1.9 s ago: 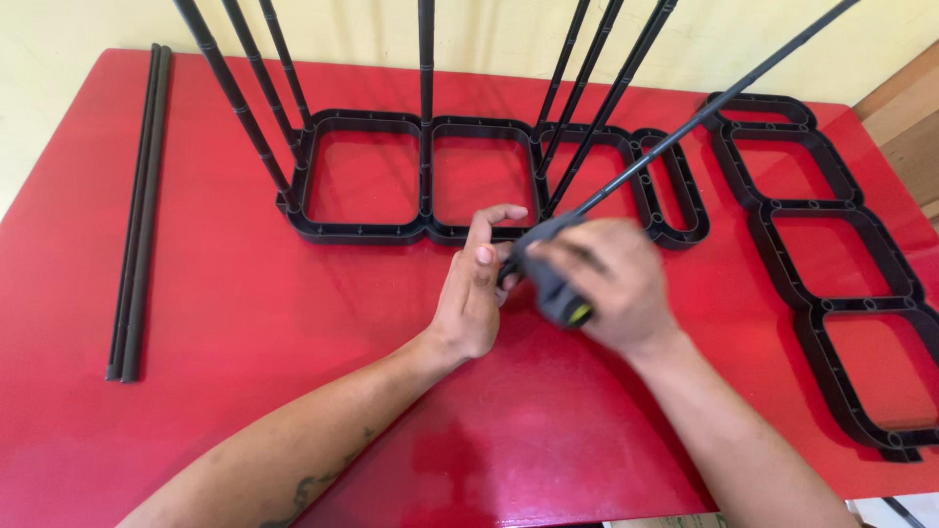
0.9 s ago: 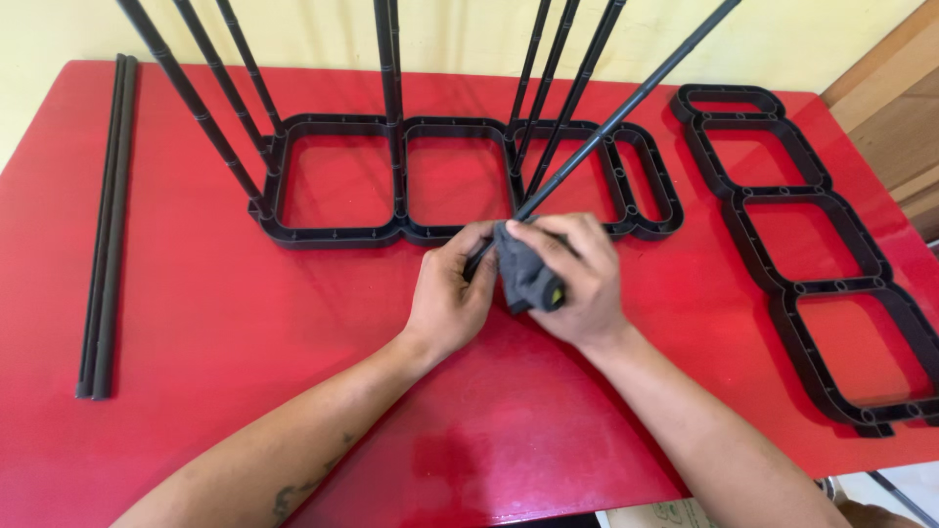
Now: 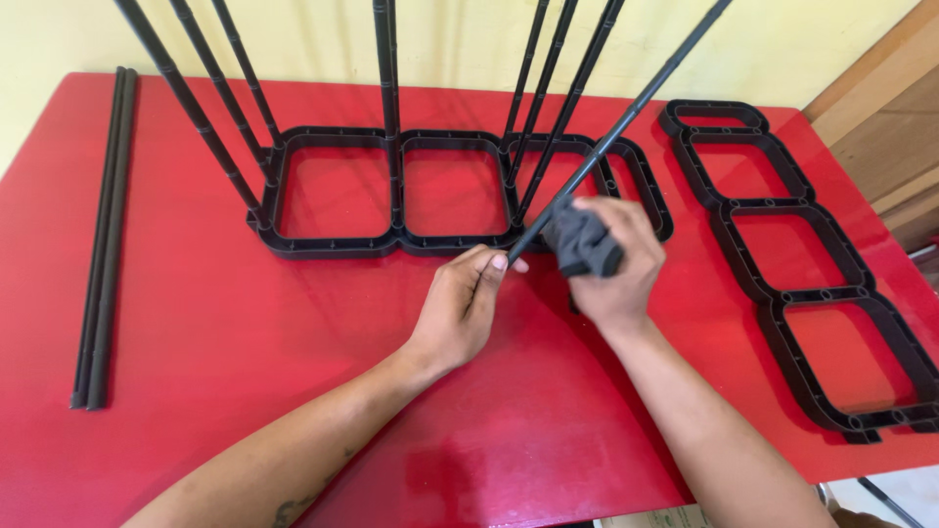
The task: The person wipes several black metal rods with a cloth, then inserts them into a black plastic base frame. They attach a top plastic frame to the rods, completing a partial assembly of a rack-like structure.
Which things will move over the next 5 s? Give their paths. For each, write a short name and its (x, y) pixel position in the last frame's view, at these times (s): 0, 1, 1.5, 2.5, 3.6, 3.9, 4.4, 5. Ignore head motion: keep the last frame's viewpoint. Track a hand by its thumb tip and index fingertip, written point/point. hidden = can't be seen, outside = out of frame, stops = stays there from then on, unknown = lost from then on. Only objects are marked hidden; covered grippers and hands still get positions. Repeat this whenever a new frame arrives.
black metal rod: (605, 144) (609, 151) (621, 151) (662, 142) (699, 172) (696, 190) (682, 179) (695, 167)
dark gray cloth: (580, 239) (603, 240) (594, 254) (559, 270) (602, 232) (686, 211) (654, 215) (676, 212)
left hand: (502, 255)/(517, 267) (511, 273)/(527, 264) (511, 279)/(511, 279) (493, 266)/(511, 229) (495, 252)/(493, 246) (504, 268)/(477, 267) (500, 271)/(480, 271) (497, 266)/(508, 233)
right hand: (565, 230)/(578, 200) (579, 224)/(600, 196) (578, 237)/(591, 208) (548, 249)/(545, 229) (571, 232)/(572, 225) (664, 182)/(673, 181) (632, 201)/(642, 190) (655, 186)/(665, 173)

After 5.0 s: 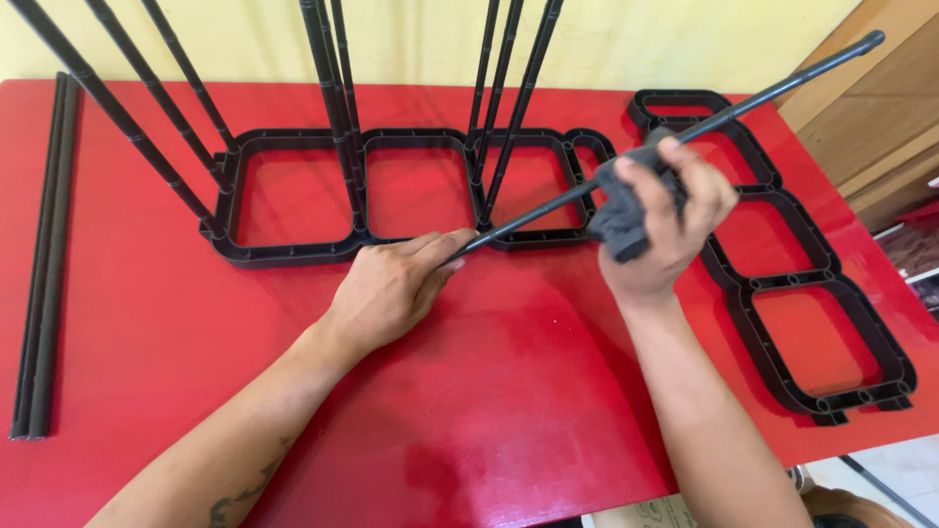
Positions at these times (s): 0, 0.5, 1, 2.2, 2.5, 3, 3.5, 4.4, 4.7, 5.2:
black metal rod: (646, 155) (625, 145) (606, 144) (603, 151) (587, 153) (594, 157) (579, 166) (566, 156) (550, 163) (564, 154)
dark gray cloth: (631, 201) (598, 214) (566, 237) (573, 221) (479, 268) (513, 264) (554, 223) (496, 274) (514, 256) (515, 254)
left hand: (457, 265)/(466, 231) (457, 260)/(470, 223) (463, 261)/(473, 227) (458, 257)/(475, 229) (447, 255)/(454, 230) (456, 257)/(463, 231) (465, 271)/(461, 237) (424, 259)/(466, 243) (417, 259)/(463, 240) (424, 265)/(462, 244)
right hand: (610, 176)/(617, 162) (582, 187)/(589, 169) (553, 205)/(557, 187) (566, 196)/(561, 175) (475, 253)/(458, 231) (508, 240)/(493, 220) (546, 211)/(539, 184) (487, 258)/(470, 238) (506, 236)/(495, 217) (508, 246)/(496, 220)

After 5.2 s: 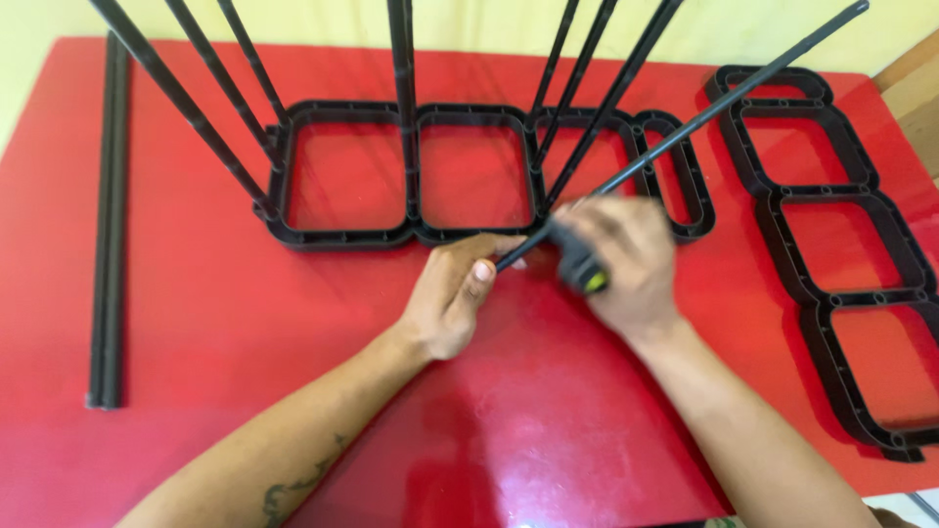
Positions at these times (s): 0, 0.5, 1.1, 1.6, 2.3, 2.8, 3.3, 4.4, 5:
black metal rod: (654, 151) (650, 166) (657, 160) (663, 154) (670, 162) (696, 167) (645, 183) (534, 241) (525, 236)
dark gray cloth: (580, 255) (596, 248) (565, 264) (577, 253) (553, 269) (704, 201) (605, 226) (681, 186) (697, 203)
left hand: (488, 264)/(522, 238) (493, 261)/(521, 245) (502, 275)/(514, 240) (504, 258)/(512, 239) (512, 256)/(525, 226) (509, 262)/(518, 231) (509, 256)/(498, 249) (516, 260)/(496, 255) (512, 252)/(519, 220)
right hand: (572, 244)/(565, 217) (585, 234)/(582, 211) (564, 253)/(556, 227) (569, 240)/(568, 212) (546, 258)/(541, 233) (697, 192)/(724, 146) (582, 234)/(578, 202) (656, 178)/(661, 170) (773, 170)/(747, 153)

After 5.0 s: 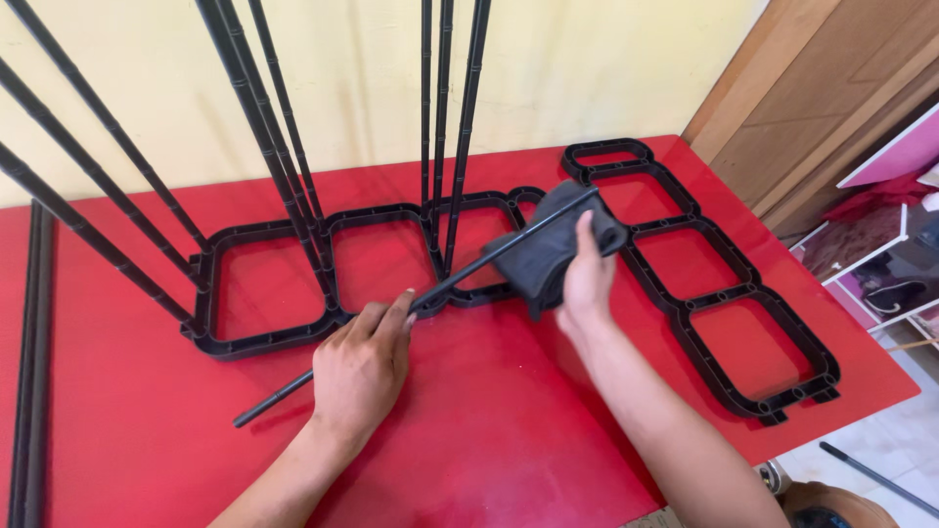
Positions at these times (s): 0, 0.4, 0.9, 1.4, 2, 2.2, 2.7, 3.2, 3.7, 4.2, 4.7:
black metal rod: (421, 304) (450, 305) (379, 364) (364, 366) (356, 358) (348, 355) (346, 358) (344, 354) (341, 351) (355, 347) (348, 357)
dark gray cloth: (555, 246) (579, 243) (511, 284) (611, 222) (494, 268) (522, 249) (512, 251) (498, 268) (510, 256) (502, 269) (511, 257)
left hand: (408, 319)/(408, 291) (404, 355)/(435, 297) (430, 347)/(436, 302) (398, 355)/(432, 296) (404, 327)/(405, 296) (407, 327)/(404, 299) (399, 322)/(395, 304) (401, 317)/(394, 310) (401, 316)/(389, 314) (419, 326)/(383, 328) (411, 323)/(381, 339)
right hand: (593, 212)/(578, 203) (640, 194)/(598, 201) (552, 243)/(532, 247) (627, 201)/(627, 190) (467, 297)/(478, 232) (500, 264)/(522, 209) (502, 272)/(507, 222) (498, 276)/(488, 242) (505, 274)/(507, 227) (499, 284)/(498, 242) (509, 275)/(506, 228)

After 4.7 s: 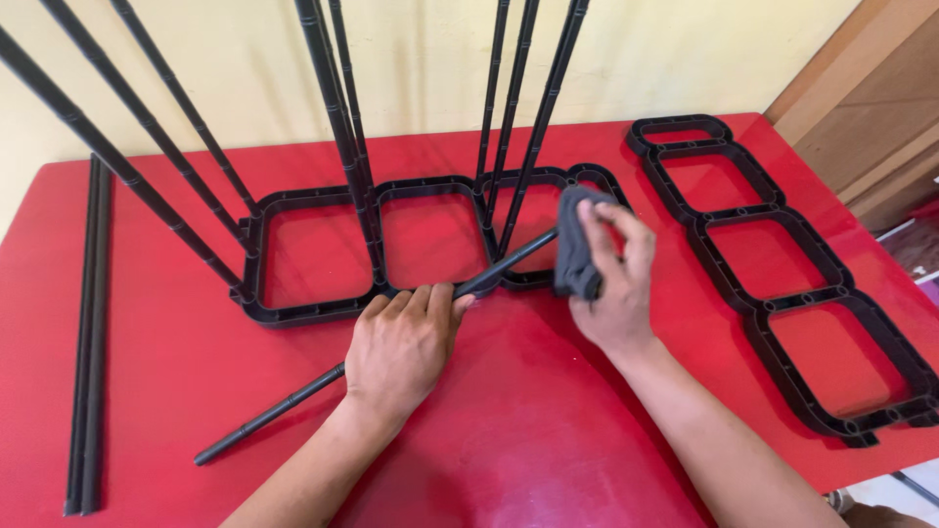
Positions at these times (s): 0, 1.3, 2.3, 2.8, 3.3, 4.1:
dark gray cloth: (580, 241) (596, 231) (600, 220) (541, 268) (543, 269) (558, 249)
left hand: (469, 301)/(436, 315) (462, 303)/(453, 277) (449, 323)/(464, 276) (449, 313)/(464, 277) (467, 306)/(454, 287) (465, 300)/(449, 298)
right hand: (574, 259)/(579, 208) (591, 268)/(605, 197) (589, 240)/(594, 188) (538, 285)/(532, 244) (547, 279)/(539, 246) (557, 258)/(560, 210)

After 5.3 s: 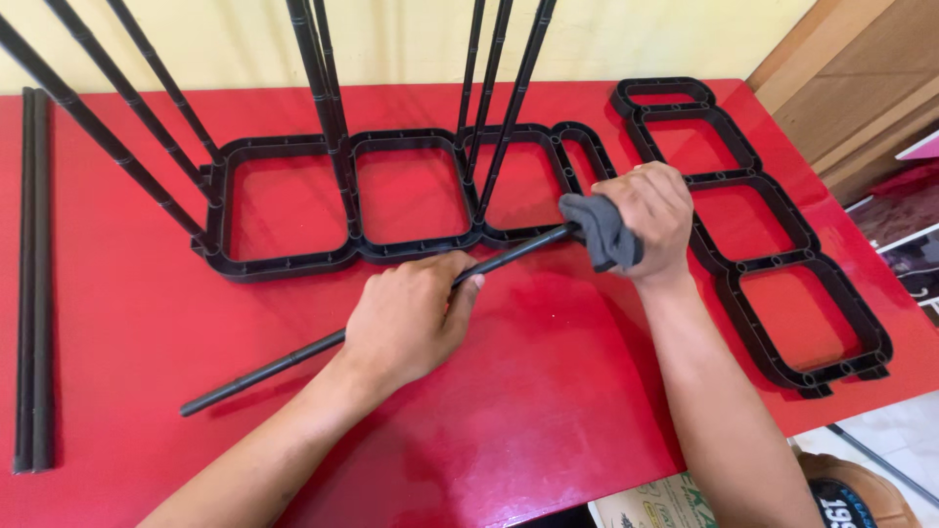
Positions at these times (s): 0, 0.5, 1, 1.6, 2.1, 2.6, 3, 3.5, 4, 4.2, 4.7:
black metal rod: (414, 302) (449, 256) (447, 254) (446, 256) (452, 259) (498, 241) (523, 264) (561, 242) (616, 225) (621, 203) (586, 215)
dark gray cloth: (603, 230) (593, 197) (618, 173) (621, 189) (554, 217) (513, 224) (644, 194) (625, 204) (629, 212) (556, 247) (544, 258)
left hand: (475, 280)/(467, 277) (446, 270)/(437, 265) (446, 261)/(431, 265) (449, 260)/(433, 261) (450, 265)/(437, 261) (450, 290)/(484, 233) (465, 314)/(510, 249) (456, 312)/(487, 252) (490, 299)/(487, 278) (497, 297)/(492, 282) (511, 225)/(534, 224)
right hand: (578, 205)/(600, 192) (588, 182)/(593, 161) (612, 184)/(610, 141) (598, 210)/(608, 164) (518, 237)/(516, 206) (554, 213)/(531, 192) (692, 155)/(651, 151) (675, 163)/(642, 158) (677, 187)/(652, 179) (588, 221)/(566, 214) (566, 226)/(543, 225)

